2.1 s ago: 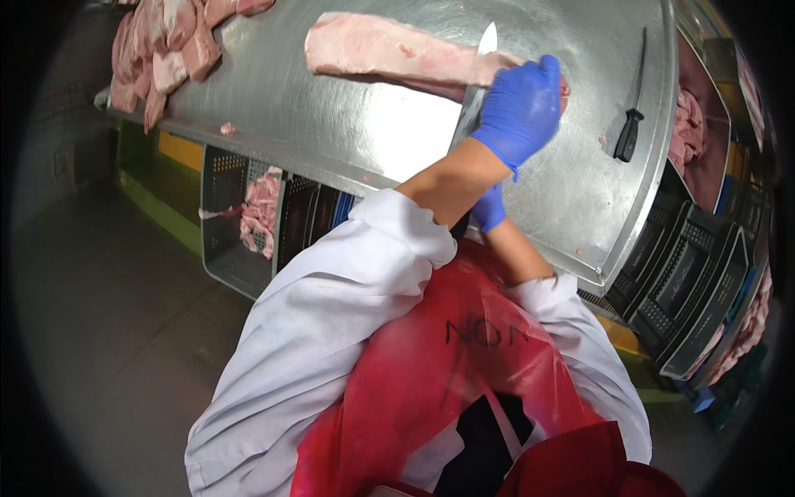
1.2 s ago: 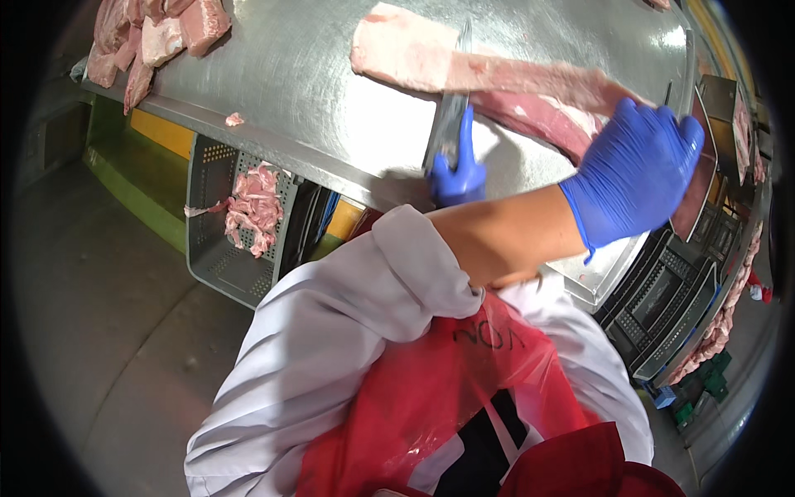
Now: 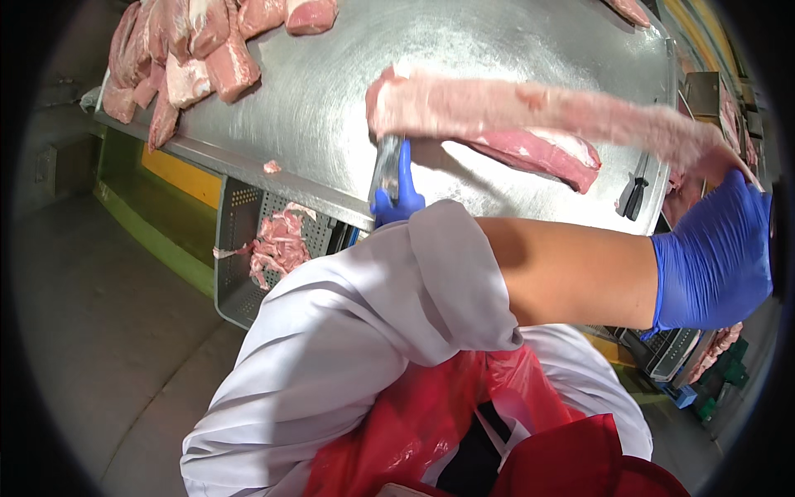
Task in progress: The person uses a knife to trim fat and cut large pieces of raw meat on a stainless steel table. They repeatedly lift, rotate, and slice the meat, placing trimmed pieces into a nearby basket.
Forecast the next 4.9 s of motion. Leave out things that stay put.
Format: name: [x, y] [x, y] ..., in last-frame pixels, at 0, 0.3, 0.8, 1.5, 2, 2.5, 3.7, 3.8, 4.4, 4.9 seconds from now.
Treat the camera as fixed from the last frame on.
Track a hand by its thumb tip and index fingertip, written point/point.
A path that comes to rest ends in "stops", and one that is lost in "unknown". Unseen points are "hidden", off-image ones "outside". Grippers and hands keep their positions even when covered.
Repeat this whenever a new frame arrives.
large black-handled knife: [389, 164] [354, 130] [551, 284] [537, 252] [581, 215] [720, 281] [453, 94] [456, 95] [369, 115] [355, 145]
long pork loin: [487, 134] [464, 116] [464, 116] [464, 116] [464, 116] [464, 116] [464, 116] [455, 114] [459, 117] [462, 125]
long wide sheet of pork fat: [553, 109] [630, 127] [550, 227] [578, 233] [543, 233] [677, 292] hidden hidden hidden hidden
small pink meat scrap: hidden hidden [455, 218] [336, 173] hidden hidden hidden hidden hidden hidden
pork end offcut: hidden hidden hidden hidden hidden hidden hidden hidden [351, 116] [305, 141]
left hand: [739, 272]/[738, 246] [725, 306]/[742, 281] [448, 220]/[443, 208] [336, 199]/[321, 193] [285, 232]/[269, 218] [330, 198]/[318, 179] [364, 137]/[353, 139] [381, 123]/[372, 129] [369, 125]/[369, 130] [292, 153]/[297, 142]
right hand: [383, 164]/[402, 129] [361, 177]/[358, 131] [564, 310]/[559, 273] [557, 265]/[552, 237] [581, 233]/[595, 204] [711, 288]/[725, 274] [448, 118]/[458, 76] [454, 114]/[460, 72] [408, 155]/[392, 115] [364, 159]/[358, 121]

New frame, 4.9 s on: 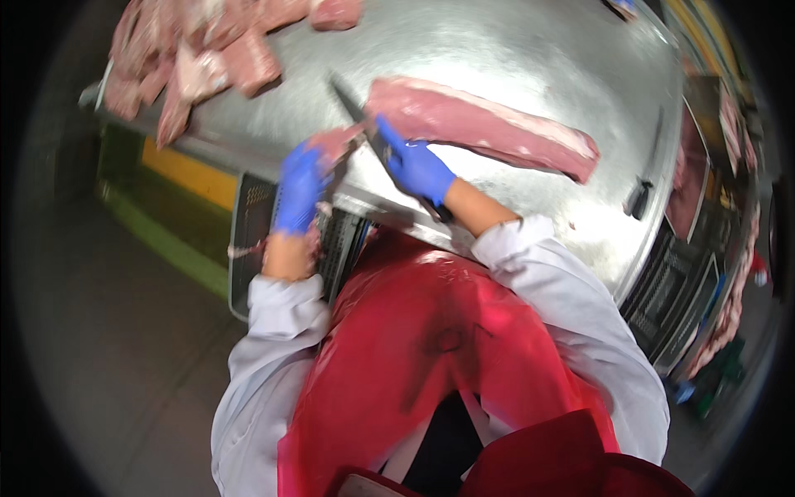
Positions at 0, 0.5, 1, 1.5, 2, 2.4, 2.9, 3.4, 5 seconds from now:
large black-handled knife: [383, 147] [601, 167] [553, 215] [597, 217] [551, 178] [546, 188] [532, 139] [523, 191] [507, 204]
long pork loin: [484, 124] [484, 124] [488, 141] [506, 152] [485, 147] [495, 145] [481, 144] [483, 145] [447, 121]
narrow strip of white fat: hidden hidden hidden hidden hidden [557, 100] [549, 93] [526, 101] [302, 115]
left hand: [320, 155]/[324, 143] [365, 146]/[353, 112] [435, 161]/[435, 121] [565, 131]/[549, 123] [548, 111]/[532, 114] [566, 105]/[556, 108] [561, 80]/[558, 82] [562, 46]/[557, 59] [222, 114]/[217, 97]
right hand: [392, 161]/[386, 122] [595, 173]/[614, 152] [554, 221]/[574, 195] [588, 223]/[611, 207] [556, 185]/[568, 151] [548, 193]/[558, 154] [530, 152]/[536, 117] [523, 191]/[530, 151] [511, 226]/[509, 182]

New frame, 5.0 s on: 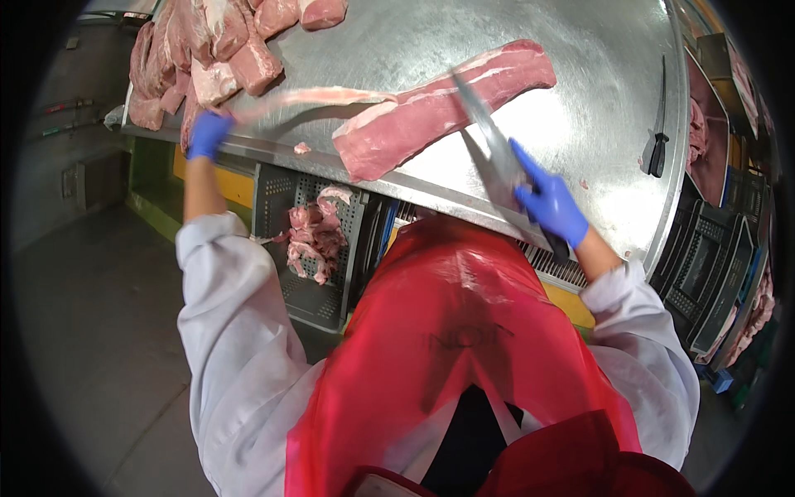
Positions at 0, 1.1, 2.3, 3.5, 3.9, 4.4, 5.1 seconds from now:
large black-handled knife: [507, 162] [389, 134] [624, 227] [651, 255] [646, 221] [544, 85] [599, 120]
long pork loin: [441, 108] [441, 108] [441, 108] [441, 108] [441, 108] [444, 100] [510, 136]
narrow strip of white fat: [311, 97] [354, 111] [594, 158] [696, 246] hidden hidden hidden
small fatty meat trimming: hidden hidden [590, 180] [632, 158] [483, 133] hidden hidden
left hand: [237, 98]/[234, 85] [344, 71]/[347, 52] [574, 187]/[581, 159] [675, 144]/[678, 123] [477, 151]/[482, 143] [374, 120]/[358, 104] [543, 52]/[539, 51]
right hand: [514, 184]/[507, 139] [385, 137]/[378, 99] [624, 243]/[639, 214] [642, 262]/[659, 246] [635, 238]/[658, 219] [543, 92]/[564, 71] [591, 131]/[615, 111]

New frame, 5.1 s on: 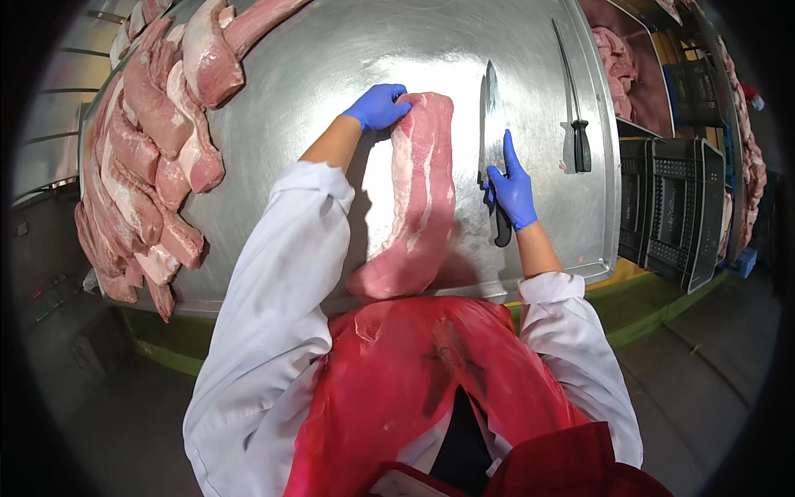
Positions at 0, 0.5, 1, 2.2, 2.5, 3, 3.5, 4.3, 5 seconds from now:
large black-handled knife: [494, 152] [468, 130] [490, 167] [457, 201] [474, 246] [412, 244] [407, 230] [474, 211] [481, 161]
long pork loin: [420, 199] [410, 204] [408, 205] [409, 210] [412, 204] [418, 205] [401, 203] [401, 203] [404, 196]
long strip of meat and sinew: hidden hidden [456, 105] [473, 119] [447, 147] [433, 263] hidden hidden hidden
left hand: [409, 108]/[406, 105] [426, 101]/[429, 100] [451, 96]/[451, 89] [477, 66]/[480, 73] [457, 57]/[462, 53] [436, 121]/[456, 99] unknown
right hand: [491, 169]/[509, 130] [481, 144]/[471, 106] [491, 170]/[472, 132] [475, 218]/[456, 184] [484, 248]/[465, 216] [427, 260]/[408, 226] [422, 242]/[408, 203] [477, 217]/[469, 178] [483, 174]/[482, 134]

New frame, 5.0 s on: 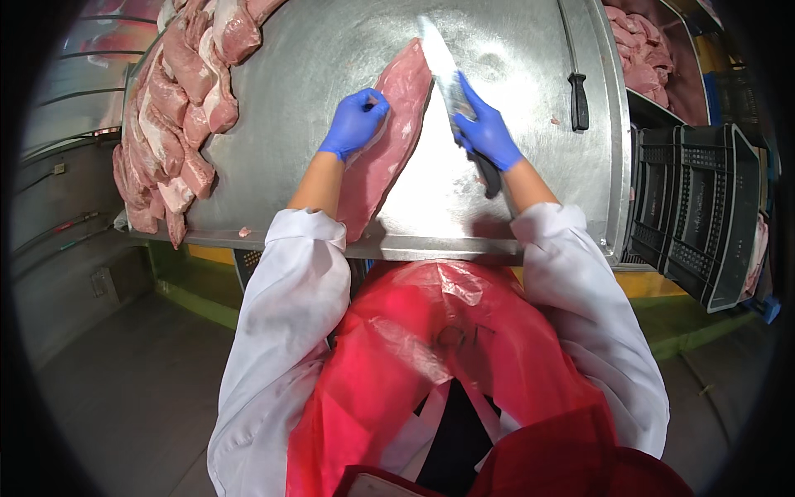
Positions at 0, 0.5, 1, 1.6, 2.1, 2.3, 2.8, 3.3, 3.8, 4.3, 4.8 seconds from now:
large black-handled knife: [455, 106] [412, 129] [414, 197] [381, 74] [450, 84] [412, 120] [360, 123] [480, 172] [333, 107] [391, 194] [381, 171]
long pork loin: [388, 143] [381, 150] [381, 150] [381, 150] [359, 132] [345, 129] [339, 135] [322, 143] [341, 153] [341, 153] [327, 165]
thin sliver of sinew: hidden [382, 113] [348, 126] [262, 298] hidden hidden hidden hidden hidden hidden hidden
left hand: [389, 107]/[387, 107] [390, 94]/[388, 99] [348, 99]/[349, 101] [283, 296]/[272, 287] [309, 153]/[316, 131] [338, 129]/[314, 108] [351, 120]/[327, 100] [325, 126]/[303, 103] [319, 112]/[301, 95] [311, 109]/[295, 95] [283, 127]/[265, 125]
right hand: [455, 119]/[457, 80] [419, 141]/[402, 108] [423, 203]/[408, 168] [388, 89]/[371, 58] [455, 100]/[451, 60] [418, 135]/[417, 96] [373, 126]/[359, 94] [478, 201]/[478, 156] [325, 113]/[331, 80] [411, 211]/[390, 168] [414, 185]/[378, 156]

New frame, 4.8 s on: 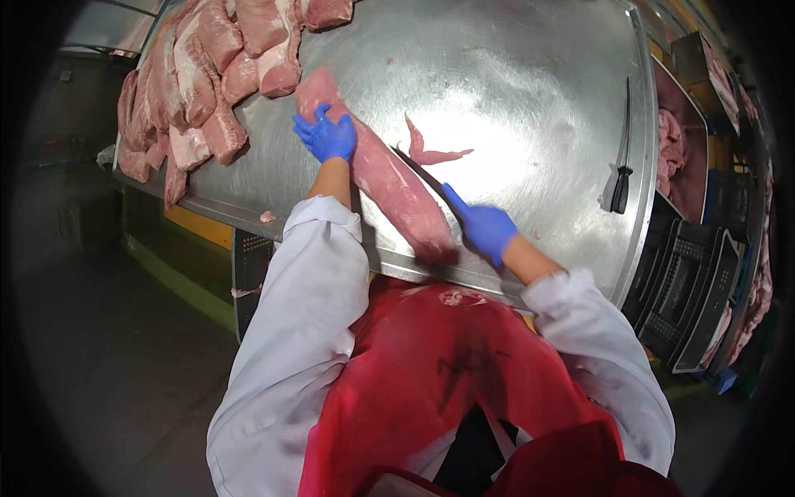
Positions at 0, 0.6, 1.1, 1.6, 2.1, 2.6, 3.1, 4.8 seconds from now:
large black-handled knife: [445, 199] [388, 188] [372, 164] [474, 278] [573, 302] [604, 292] [601, 270] [530, 256]
long pork loin: [375, 171] [364, 186] [383, 171] [430, 155] [438, 146] [728, 176] hidden hidden
half piece of pork loin: hidden hidden hidden [332, 199] [713, 121] hidden hidden hidden
fat-covered pork loin: [261, 19] [261, 19] [261, 19] [261, 19] [261, 19] [261, 19] [261, 19] [359, 49]
left hand: [343, 117]/[322, 107] [300, 212]/[298, 181] [346, 203]/[337, 187] [323, 191]/[343, 165] [424, 177]/[418, 138] [587, 122]/[572, 95] [479, 156]/[478, 156] [339, 32]/[370, 23]
right hand: [472, 222]/[447, 184] [411, 198]/[396, 172] [400, 206]/[386, 157] [484, 301]/[487, 266] [563, 325]/[586, 299] [596, 311]/[614, 284] [600, 300]/[613, 267] [526, 290]/[544, 255]

